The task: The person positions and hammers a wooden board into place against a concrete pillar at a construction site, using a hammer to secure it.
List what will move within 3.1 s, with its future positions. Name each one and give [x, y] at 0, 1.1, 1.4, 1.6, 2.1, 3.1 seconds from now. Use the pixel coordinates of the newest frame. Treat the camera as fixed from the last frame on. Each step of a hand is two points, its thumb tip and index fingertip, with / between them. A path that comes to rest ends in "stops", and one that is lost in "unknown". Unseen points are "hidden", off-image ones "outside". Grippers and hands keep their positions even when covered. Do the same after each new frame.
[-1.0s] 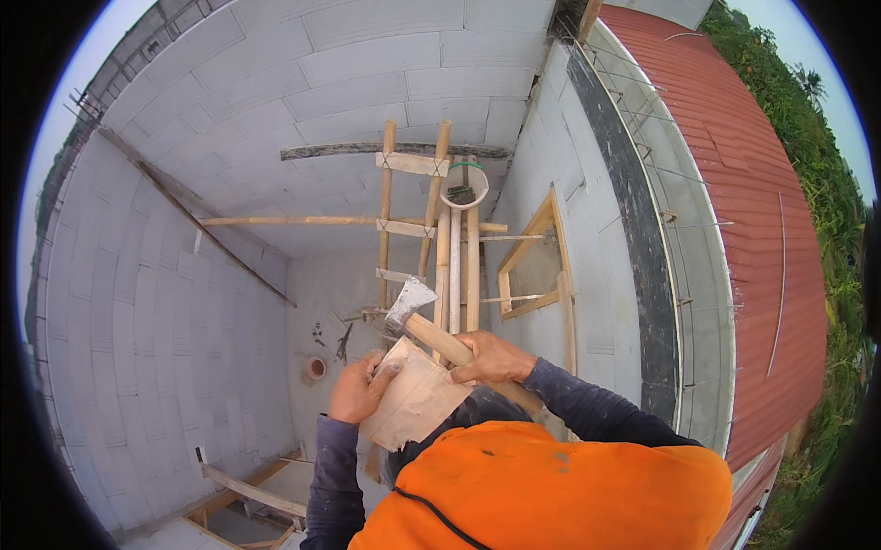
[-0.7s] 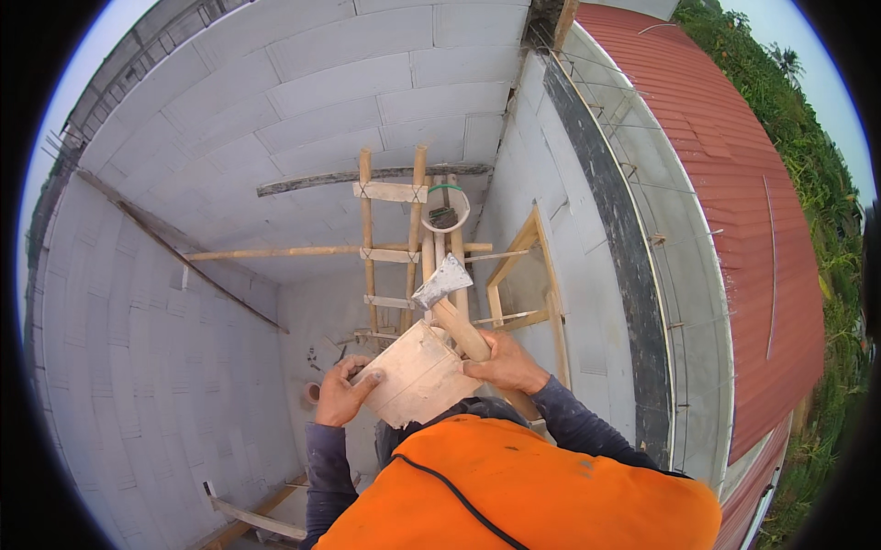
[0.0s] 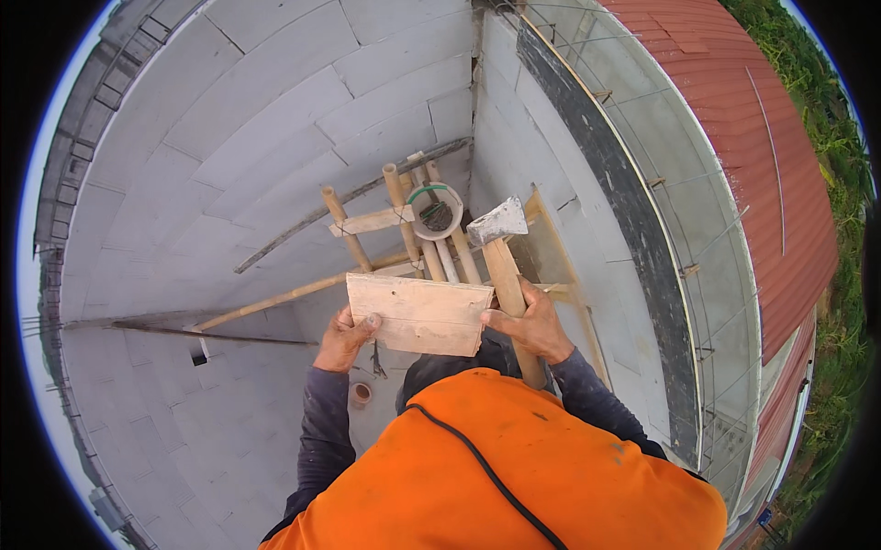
small pale wooden board: [418, 315] [501, 69] [512, 45] [498, 23] [503, 19] [506, 17]
hatchet hammer with wooden handle: [507, 279] [548, 113] [550, 66] [557, 82] [559, 169] [550, 158]
left hand: [375, 314]/[377, 296] [510, 79]/[503, 105] [522, 45]/[515, 68] [515, 20]/[505, 42] [523, 19]/[507, 35] [524, 17]/[512, 30]
right hand: [483, 316]/[489, 287] [518, 115]/[536, 119] [528, 78]/[541, 80] [533, 94]/[545, 94] [537, 176]/[545, 181] [529, 170]/[536, 172]

